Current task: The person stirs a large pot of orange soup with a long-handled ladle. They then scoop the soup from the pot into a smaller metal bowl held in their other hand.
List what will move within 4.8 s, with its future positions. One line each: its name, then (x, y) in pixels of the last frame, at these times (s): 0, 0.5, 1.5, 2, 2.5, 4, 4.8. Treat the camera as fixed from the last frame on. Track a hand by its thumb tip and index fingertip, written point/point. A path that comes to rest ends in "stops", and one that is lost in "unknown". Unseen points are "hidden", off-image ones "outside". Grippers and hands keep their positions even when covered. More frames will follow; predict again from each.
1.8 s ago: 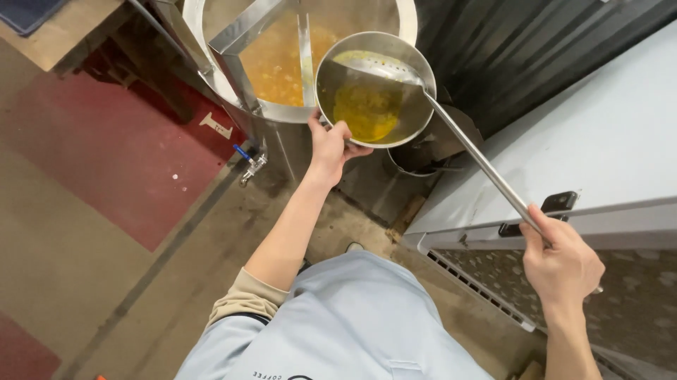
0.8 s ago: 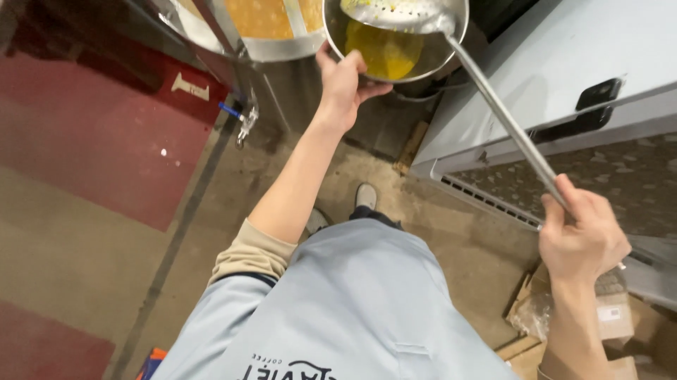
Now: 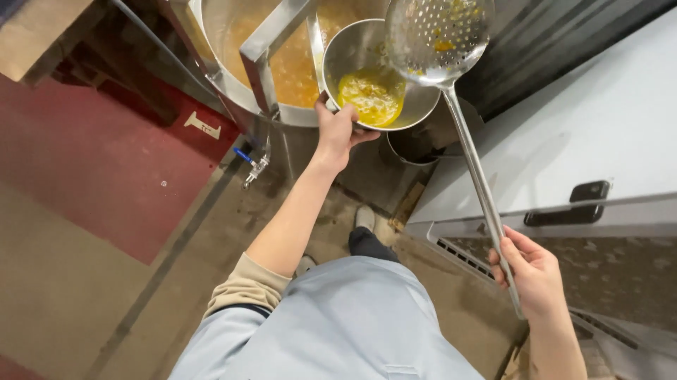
stainless steel bowl: (379, 78) (375, 116) (332, 214) (304, 237) (302, 216) (326, 219) (326, 210)
long-handled perforated metal ladle: (460, 125) (439, 47) (383, 2) (374, 27) (395, 36) (369, 31) (386, 36)
left hand: (353, 115)/(336, 92) (348, 159)/(325, 135) (344, 266)/(300, 250) (316, 286)/(275, 276) (314, 269)/(279, 255) (345, 267)/(305, 259) (347, 260)/(310, 252)
right hand: (503, 241)/(499, 226) (485, 123)/(482, 114) (413, 2)/(414, 3) (392, 41)/(390, 33) (421, 2)/(429, 12) (389, 27)/(379, 27) outside

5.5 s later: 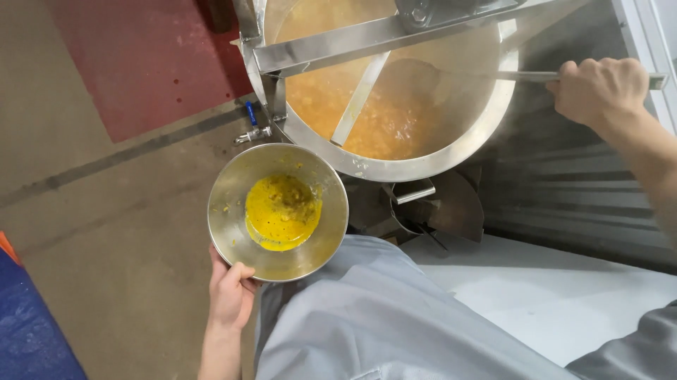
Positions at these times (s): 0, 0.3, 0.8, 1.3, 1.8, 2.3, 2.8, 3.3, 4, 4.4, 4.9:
stainless steel bowl: (278, 213) (282, 213) (272, 230) (275, 230) (287, 214) (290, 207) (322, 223) (348, 251) (330, 218) (298, 214) (284, 195)
long-handled perforated metal ladle: (481, 75) (488, 69) (445, 73) (447, 63) (452, 114) (488, 109) (460, 126) (470, 129) (432, 149) (392, 158) (381, 149)
left hand: (250, 273)/(231, 237) (251, 272)/(235, 237) (251, 287)/(223, 252) (254, 285)/(224, 248) (253, 268)/(237, 230) (240, 253)/(237, 214) (276, 271)/(266, 225) (301, 298)/(291, 257) (267, 236)/(275, 194) (229, 218)/(251, 176) (213, 198)/(237, 158)
right hand: (550, 81)/(580, 96) (533, 79)/(540, 85) (480, 70)/(470, 61) (480, 84)/(490, 73) (538, 98)/(551, 117) (500, 195)/(506, 199) (445, 222)/(448, 220) (440, 219)/(441, 218) (422, 227)/(423, 214) (413, 203)/(407, 200) (391, 186)/(383, 188)

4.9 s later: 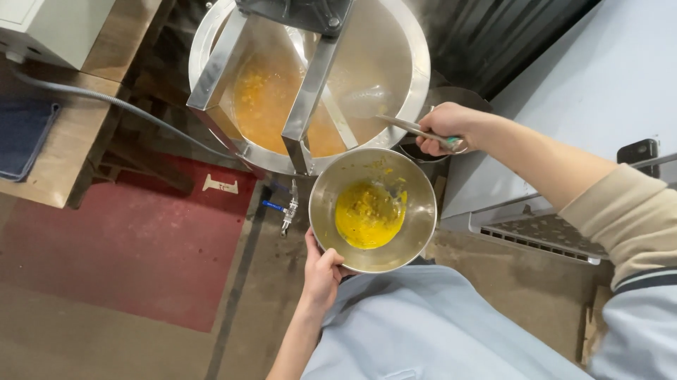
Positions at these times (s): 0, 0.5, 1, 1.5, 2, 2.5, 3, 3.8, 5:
stainless steel bowl: (372, 210) (379, 208) (400, 199) (407, 207) (409, 200) (395, 204) (382, 203) (391, 208) (365, 203)
long-handled perforated metal ladle: (391, 120) (398, 107) (401, 82) (386, 71) (429, 72) (419, 96) (396, 96) (375, 64) (394, 107)
left hand: (340, 259)/(322, 224) (350, 257)/(334, 224) (387, 252)/(361, 226) (407, 260)/(377, 239) (398, 254)/(374, 229) (376, 256)/(354, 229) (366, 255)/(345, 229) (394, 261)/(363, 240) (346, 253)/(328, 227)
right hand: (423, 131)/(420, 138) (425, 126)/(419, 129) (425, 101)/(417, 108) (407, 85)/(397, 90) (467, 88)/(461, 103) (450, 102)/(447, 114) (427, 112)/(421, 119) (395, 81)/(386, 88) (418, 132)/(412, 126)

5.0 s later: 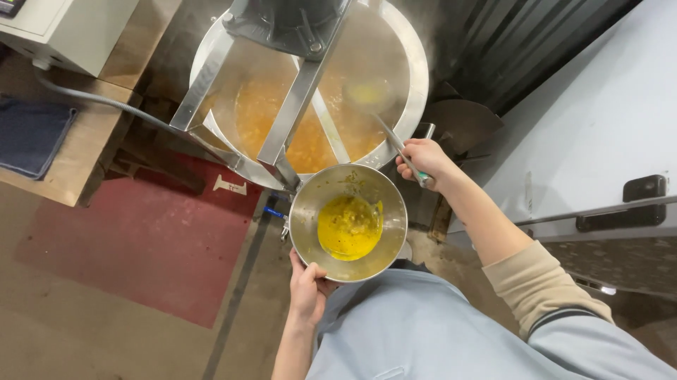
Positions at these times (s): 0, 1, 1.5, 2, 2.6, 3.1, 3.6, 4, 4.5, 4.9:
stainless steel bowl: (348, 223) (376, 219) (381, 215) (391, 210) (364, 225) (363, 226) (370, 232) (381, 224) (375, 219) (359, 225)
long-handled perforated metal ladle: (384, 127) (377, 86) (374, 83) (405, 101) (399, 119) (377, 115) (367, 86) (370, 86) (397, 108) (378, 115)
left hand: (323, 273)/(310, 244) (373, 274)/(348, 255) (375, 270)/(351, 251) (370, 263)/(343, 235) (341, 276)/(323, 248) (345, 279)/(325, 252) (367, 288)/(341, 267) (372, 277)/(347, 255) (352, 267)/(334, 240) (334, 273)/(318, 244)
right hand: (407, 154)/(403, 146) (401, 107)/(388, 107) (401, 108)/(389, 99) (446, 130)/(438, 113) (438, 151)/(427, 137) (407, 144)/(402, 146) (386, 108)/(374, 110) (393, 109)/(379, 112) (439, 144)/(428, 127) (413, 145)/(402, 146)

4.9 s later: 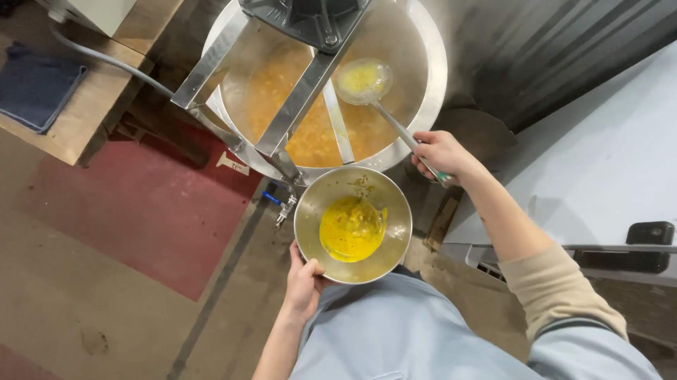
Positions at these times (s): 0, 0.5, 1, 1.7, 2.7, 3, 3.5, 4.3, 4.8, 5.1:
stainless steel bowl: (352, 225) (350, 224) (367, 222) (351, 226) (336, 229) (350, 228) (360, 233) (360, 231) (348, 235) (347, 233)
long-handled perforated metal ladle: (388, 116) (378, 91) (382, 79) (399, 117) (389, 113) (388, 100) (377, 89) (399, 110) (398, 127) (390, 117)
left hand: (321, 270)/(309, 238) (330, 275)/(313, 247) (352, 276)/(330, 249) (321, 274)/(308, 241) (310, 277)/(295, 246) (331, 279)/(312, 252) (349, 289)/(323, 261) (328, 277)/(314, 243) (314, 281)/(300, 247) (314, 282)/(299, 248)
right hand: (419, 152)/(408, 151) (402, 118)/(391, 117) (411, 120)/(401, 103) (429, 167)/(432, 143) (406, 151)/(396, 139) (408, 130)/(399, 120) (397, 113)/(387, 101) (440, 182)/(436, 152) (430, 183)/(432, 157) (412, 152)/(414, 135)

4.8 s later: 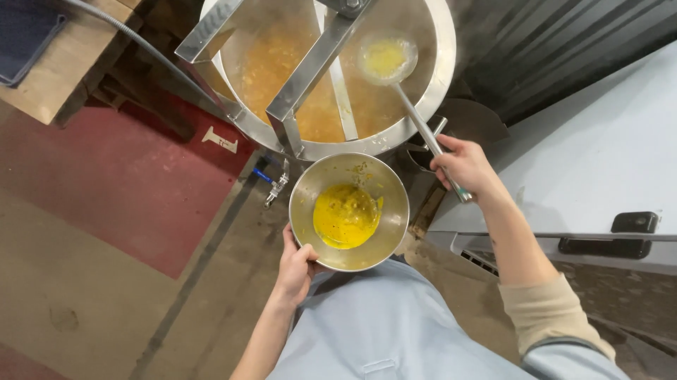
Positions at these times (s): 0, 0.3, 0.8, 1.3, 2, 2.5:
stainless steel bowl: (349, 212) (347, 209) (360, 209) (369, 199) (376, 157) (429, 102)
long-handled perforated metal ladle: (407, 104) (397, 95) (388, 66) (408, 69) (445, 119) (496, 154)
left hand: (313, 256)/(299, 222) (314, 257)/(298, 223) (339, 261)/(317, 230) (346, 247)/(325, 217) (344, 189)/(328, 168) (385, 138)/(372, 109)
right hand: (436, 162)/(439, 138) (418, 133)/(419, 117) (407, 98)/(400, 85) (444, 137)/(437, 110) (504, 233)/(503, 194) (566, 320)/(564, 282)

